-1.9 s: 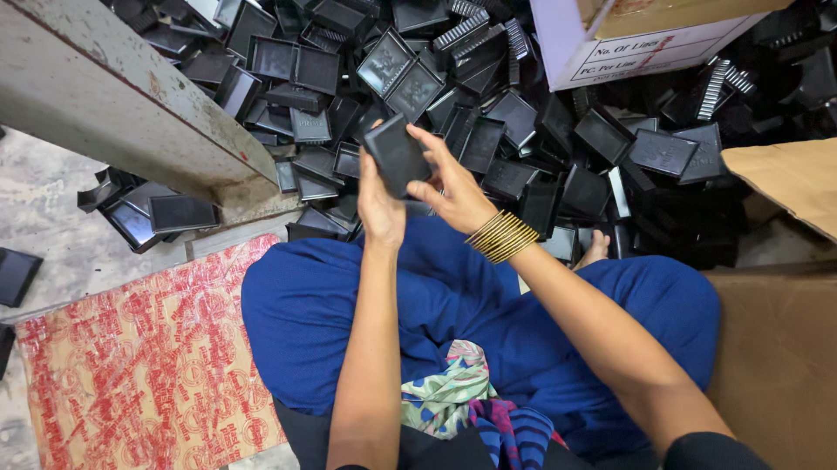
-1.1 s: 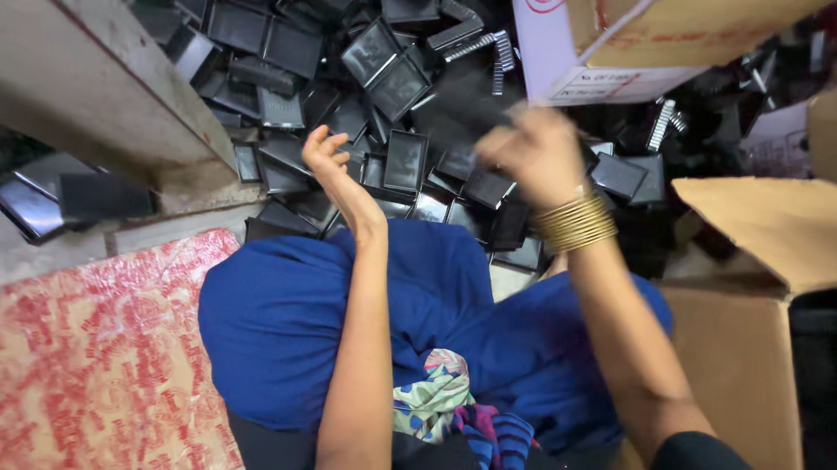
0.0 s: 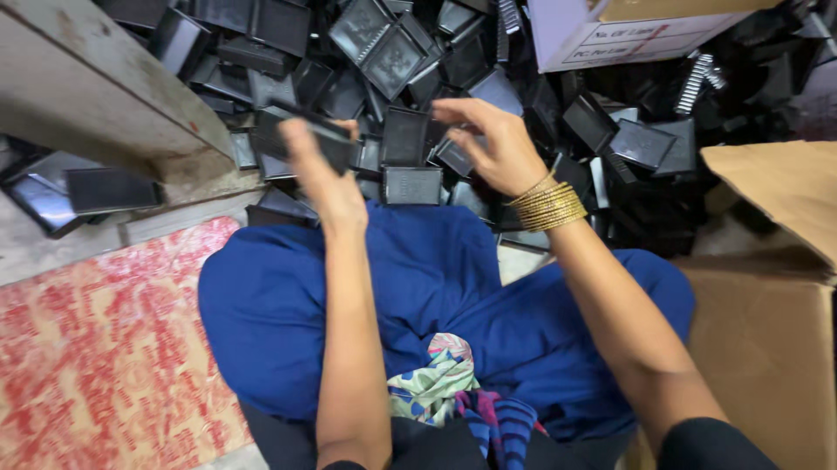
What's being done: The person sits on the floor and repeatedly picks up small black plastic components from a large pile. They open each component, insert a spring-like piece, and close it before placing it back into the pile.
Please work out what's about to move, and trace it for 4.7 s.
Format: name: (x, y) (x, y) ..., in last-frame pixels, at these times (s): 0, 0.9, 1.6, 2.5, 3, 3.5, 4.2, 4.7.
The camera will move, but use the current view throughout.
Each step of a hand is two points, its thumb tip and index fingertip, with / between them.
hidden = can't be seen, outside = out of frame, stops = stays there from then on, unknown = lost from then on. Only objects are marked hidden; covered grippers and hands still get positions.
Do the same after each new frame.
ribbed black plastic tray: (305, 138) (353, 155) (375, 157) (382, 158) (369, 183) hidden hidden hidden
black plastic lid: (497, 94) (487, 101) (398, 145) (393, 148) (375, 193) hidden hidden hidden
ribbed black plastic tray: (412, 185) (412, 185) (412, 185) (412, 185) (412, 185) (412, 185) (417, 174) (426, 219)
black plastic lid: hidden hidden hidden hidden hidden hidden (497, 82) (400, 112)
left hand: (289, 125)/(305, 111) (310, 135)/(334, 101) (351, 140)/(363, 105) (319, 145)/(343, 119) (297, 139)/(342, 166) (314, 138)/(340, 128) (417, 200)/(404, 146) (397, 152)/(403, 123)
right hand: (449, 140)/(436, 110) (477, 135)/(496, 90) (393, 187)/(400, 109) (399, 183)/(404, 133) (397, 214)/(403, 188) (485, 98)/(508, 59) (479, 121)/(509, 80) (406, 161)/(409, 102)

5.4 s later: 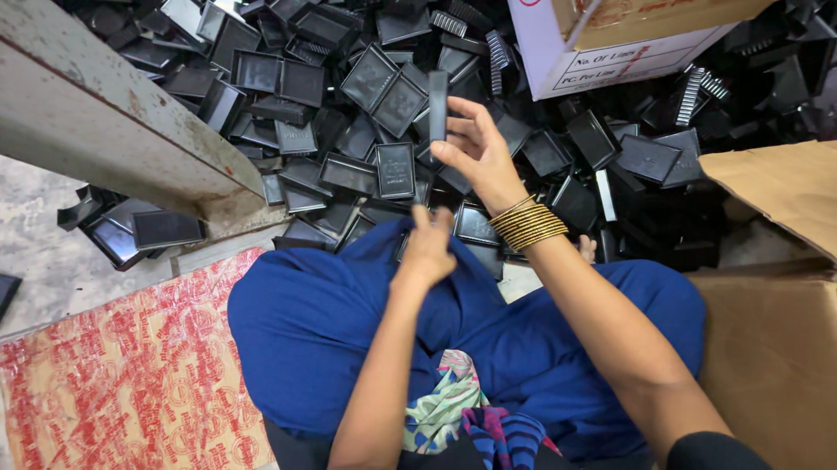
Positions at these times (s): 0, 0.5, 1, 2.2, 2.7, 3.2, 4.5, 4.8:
ribbed black plastic tray: (408, 244) (388, 184) (365, 196) (360, 194) (363, 197) (369, 198) hidden hidden
black plastic lid: (438, 107) (403, 148) (380, 204) (382, 177) (377, 183) (381, 187) hidden hidden
left hand: (446, 251)/(451, 214) (361, 184)/(352, 169) (338, 172)/(358, 144) (329, 178)/(321, 145) (332, 179)/(331, 144) (314, 185)/(334, 153) (327, 139)/(380, 152) (337, 163)/(328, 159)
right hand: (438, 151)/(451, 103) (416, 176)/(411, 142) (399, 236)/(388, 191) (389, 215)/(392, 159) (389, 222)/(385, 167) (392, 216)/(395, 173) (442, 181)/(438, 158) (455, 173)/(450, 155)

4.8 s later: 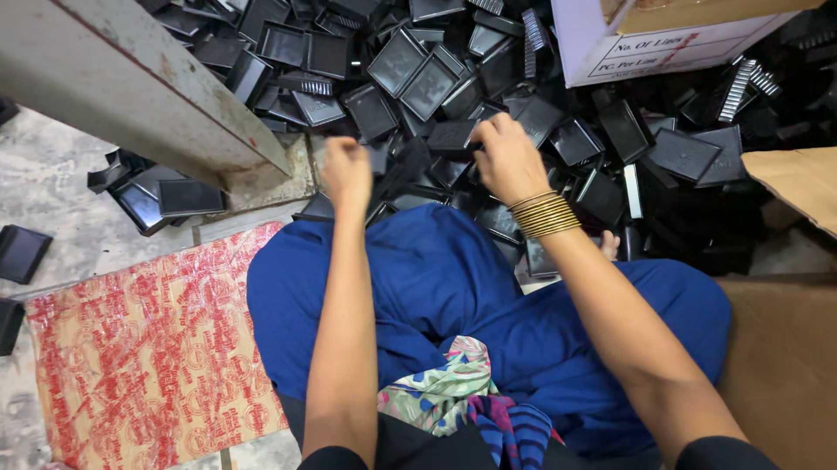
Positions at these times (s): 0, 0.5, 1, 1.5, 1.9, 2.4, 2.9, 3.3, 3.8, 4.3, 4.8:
ribbed black plastic tray: hidden hidden (543, 250) (540, 247) (417, 167) (426, 157) (416, 154) (418, 154) (418, 155) (417, 174) (506, 69)
black plastic lid: hidden (530, 121) (530, 121) (529, 119) (480, 93) (433, 140) (421, 149) (425, 148) (425, 151) (419, 169) (494, 64)
left hand: (359, 142)/(350, 137) (389, 156)/(394, 125) (471, 166)/(480, 149) (526, 274)/(536, 267) (357, 149)/(404, 141) (393, 131)/(405, 98) (382, 135)/(396, 98) (384, 133)/(393, 101) (380, 138)/(396, 101) (368, 129)/(384, 150) (348, 106)/(379, 89)
right hand: (478, 159)/(475, 140) (445, 176)/(451, 162) (500, 183)/(525, 134) (508, 176)/(525, 146) (474, 137)/(499, 136) (436, 180)/(449, 136) (429, 187)/(439, 146) (429, 192)/(443, 133) (423, 200)/(434, 134) (427, 200)/(430, 160) (508, 120)/(510, 91)

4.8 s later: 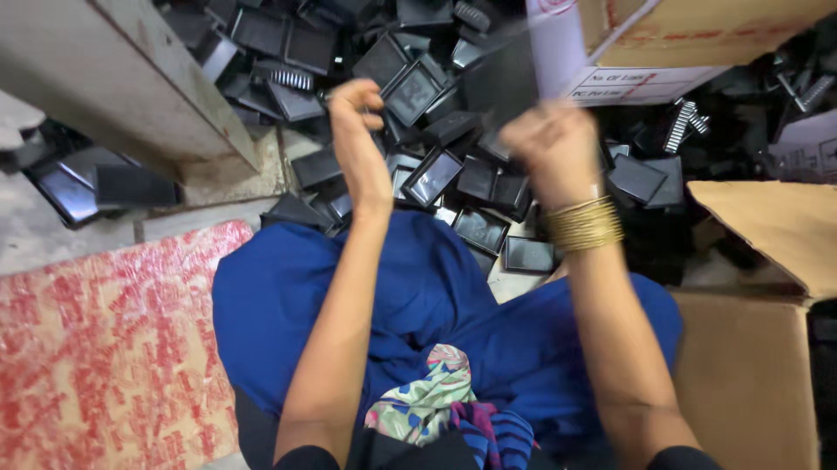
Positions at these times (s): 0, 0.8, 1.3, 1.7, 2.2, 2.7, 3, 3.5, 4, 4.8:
ribbed black plastic tray: hidden (365, 109) (303, 127) (433, 173) (421, 166) (425, 164) (429, 168) (442, 165) hidden hidden
black plastic lid: hidden hidden (435, 145) (451, 142) (445, 147) (435, 159) (436, 162) (445, 159) hidden hidden
black plastic lid: hidden hidden hidden hidden hidden hidden hidden hidden (446, 144) (467, 142)
left hand: (342, 103)/(370, 89) (388, 105)/(364, 61) (250, 87)/(289, 70) (419, 126)/(455, 132) (398, 129)/(429, 110) (400, 138)/(413, 107) (389, 128)/(410, 134) (370, 99)/(393, 131) (330, 184)/(323, 142) (446, 191)/(438, 175)
right hand: (501, 134)/(505, 106) (400, 117)/(392, 103) (412, 183)/(414, 171) (470, 161)/(464, 135) (442, 189)/(464, 133) (430, 206)/(447, 148) (436, 196)/(450, 159) (457, 199)/(465, 169) (458, 183)/(450, 164) (472, 159)/(464, 159)

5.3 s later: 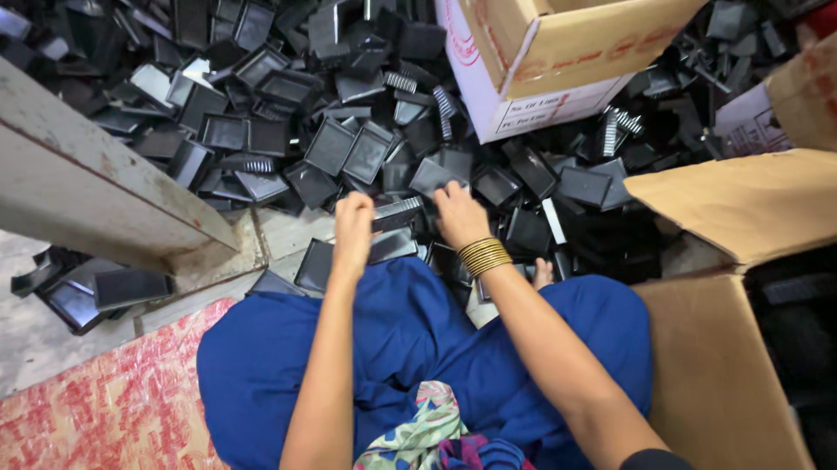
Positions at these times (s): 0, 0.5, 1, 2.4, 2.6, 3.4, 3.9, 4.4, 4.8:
ribbed black plastic tray: (395, 211) (338, 204) (347, 228) (366, 249) (367, 247) hidden hidden hidden hidden
black plastic lid: (434, 178) (430, 175) (373, 205) (368, 242) (369, 238) hidden hidden hidden hidden
left hand: (367, 208)/(373, 212) (298, 212)/(318, 199) (303, 199)/(329, 191) (314, 196)/(333, 221) (310, 190)/(338, 220) (343, 219)/(340, 190) (320, 253)/(287, 242) (314, 230)/(279, 201) (346, 202)/(331, 187)
right hand: (437, 223)/(437, 196) (439, 209)/(445, 186) (380, 238)/(385, 192) (369, 270)/(370, 233) (377, 266)/(382, 242) (393, 249)/(388, 244) (422, 202)/(416, 188) (420, 241)/(430, 210) (435, 184)/(457, 169)

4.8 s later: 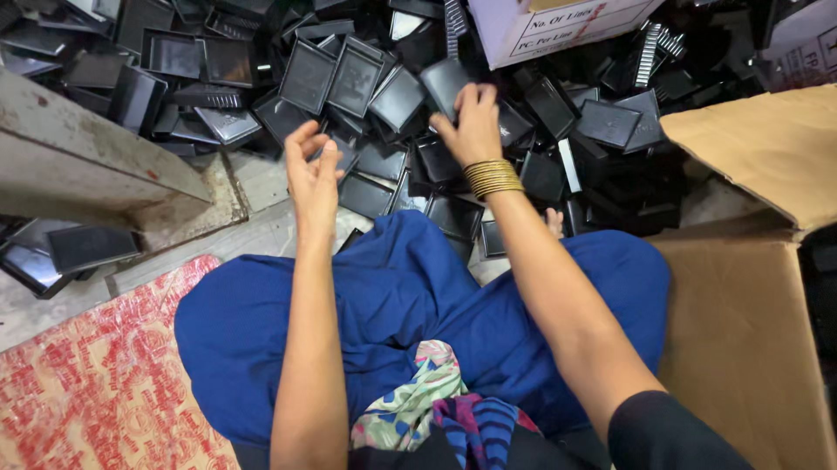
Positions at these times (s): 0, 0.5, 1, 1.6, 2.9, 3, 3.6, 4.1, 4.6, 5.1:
ribbed black plastic tray: hidden (350, 134) (335, 145) (342, 144) hidden hidden hidden hidden hidden hidden
black plastic lid: (447, 86) (377, 133) (365, 128) (356, 138) hidden hidden hidden hidden hidden hidden
ribbed black plastic tray: hidden hidden hidden hidden hidden hidden (342, 127) (257, 152) (265, 153) (336, 151)
black plastic lid: hidden hidden hidden hidden hidden hidden hidden (382, 158) (345, 130) (353, 135)
left hand: (331, 143)/(312, 125) (360, 142)/(372, 132) (308, 140)/(312, 106) (324, 140)/(330, 106) (246, 139)/(292, 121) (259, 137)/(299, 124) (349, 118)/(329, 98) (204, 143)/(217, 114) (211, 140)/(234, 113) (296, 126)/(327, 96)
right hand: (434, 119)/(461, 102) (388, 153)/(397, 154) (367, 169)/(381, 115) (358, 177)/(367, 117) (532, 0)/outside (519, 61)/(524, 65) (404, 168)/(392, 146) (381, 218)/(390, 201) (365, 140)/(364, 128) (356, 176)/(366, 112)

